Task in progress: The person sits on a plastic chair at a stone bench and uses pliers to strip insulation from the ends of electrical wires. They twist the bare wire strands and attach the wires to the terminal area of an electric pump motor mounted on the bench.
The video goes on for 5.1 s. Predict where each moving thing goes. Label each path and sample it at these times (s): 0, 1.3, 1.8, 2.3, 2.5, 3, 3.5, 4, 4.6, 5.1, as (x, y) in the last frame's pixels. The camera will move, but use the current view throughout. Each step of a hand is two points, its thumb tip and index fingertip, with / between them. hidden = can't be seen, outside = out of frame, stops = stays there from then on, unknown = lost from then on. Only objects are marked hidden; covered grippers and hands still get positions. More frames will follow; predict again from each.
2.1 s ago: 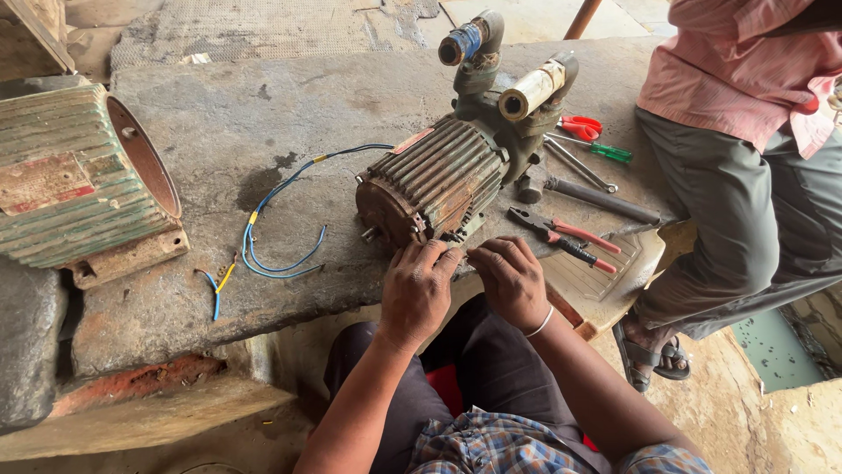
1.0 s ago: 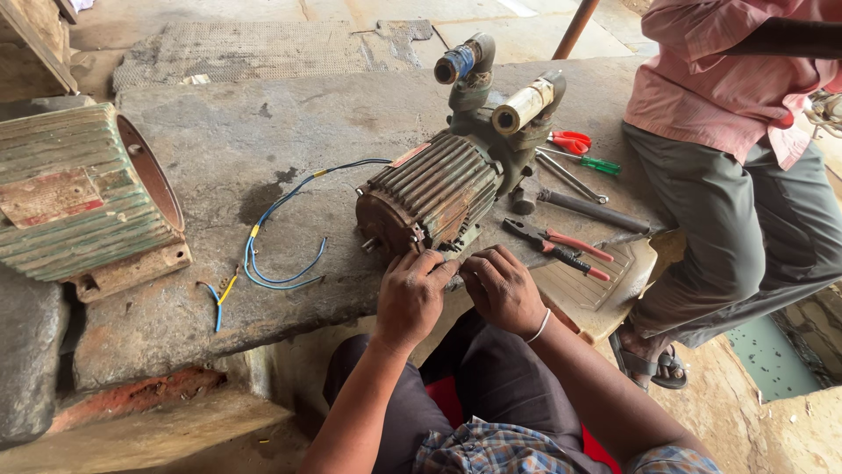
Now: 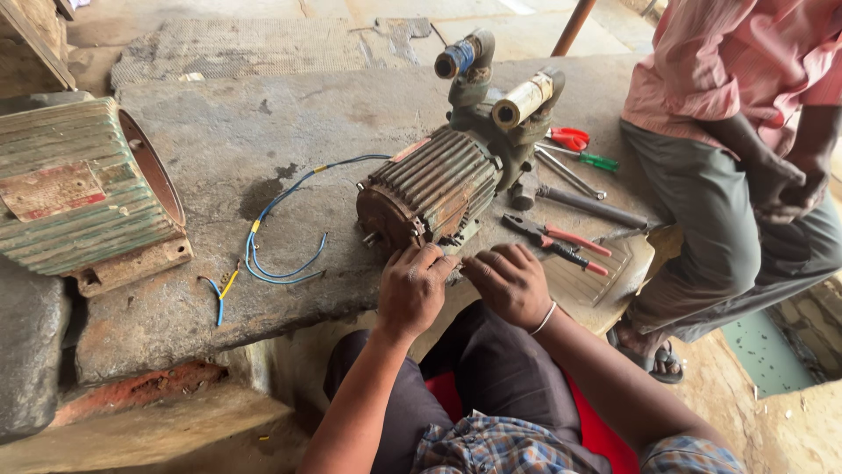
red and black handled pliers: (554, 242) (554, 242) (554, 242) (554, 245) (545, 290) (517, 279) (516, 280) (510, 305) (515, 283) (510, 311)
right hand: (466, 272)/(465, 258) (471, 263)/(470, 266) (535, 266)/(530, 263) (556, 277)/(566, 274) (557, 314)/(536, 309) (540, 298)/(538, 258) (547, 294)/(535, 260) (539, 348)/(516, 319) (534, 303)/(534, 265) (541, 331)/(513, 321)

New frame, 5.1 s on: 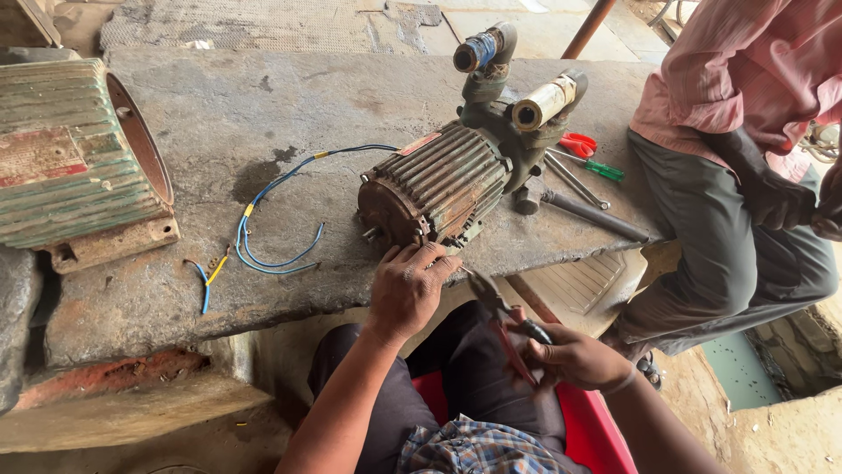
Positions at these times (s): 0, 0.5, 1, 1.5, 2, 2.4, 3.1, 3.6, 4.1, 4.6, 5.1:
red and black handled pliers: (509, 320) (521, 292) (513, 306) (522, 295) (522, 294) (544, 290) (545, 240) (553, 231) (562, 231) stops
bunch of short motor lead wires: (460, 266) (462, 267) (460, 267) (462, 267) (462, 266) (439, 264) (439, 264) (430, 264) (429, 263) (421, 263) (434, 262)
left hand: (442, 267)/(457, 258) (445, 268)/(457, 258) (446, 268)/(458, 258) (447, 268)/(457, 259) (446, 267)/(457, 257) (419, 248)/(421, 231) (406, 292)/(404, 281) (411, 301)/(423, 305) (417, 301)/(427, 303) (404, 306)/(398, 312) (429, 330)/(426, 338)
right hand: (536, 342)/(507, 328) (528, 313)/(540, 275) (526, 344)/(512, 312) (531, 325)/(540, 282) (532, 320)/(539, 282) (557, 319)/(543, 308) (556, 267)/(566, 239) (561, 250)/(575, 219) (482, 340)/(477, 310) stops

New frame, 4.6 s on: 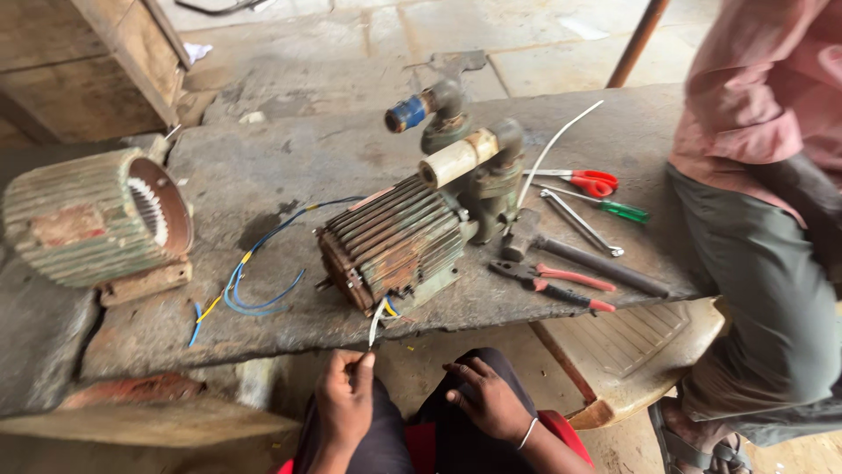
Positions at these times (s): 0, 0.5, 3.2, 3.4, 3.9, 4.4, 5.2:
left hand: (369, 357)/(363, 364) (373, 388)/(372, 395) outside outside (329, 269)/(324, 249) (367, 221)/(370, 218) (325, 266)/(321, 258)
right hand: (449, 396)/(447, 366) (454, 397)/(450, 369) (474, 336)/(478, 321) (489, 343)/(494, 328) (477, 371)/(477, 354) (480, 371)/(485, 361) (476, 372)/(476, 357)

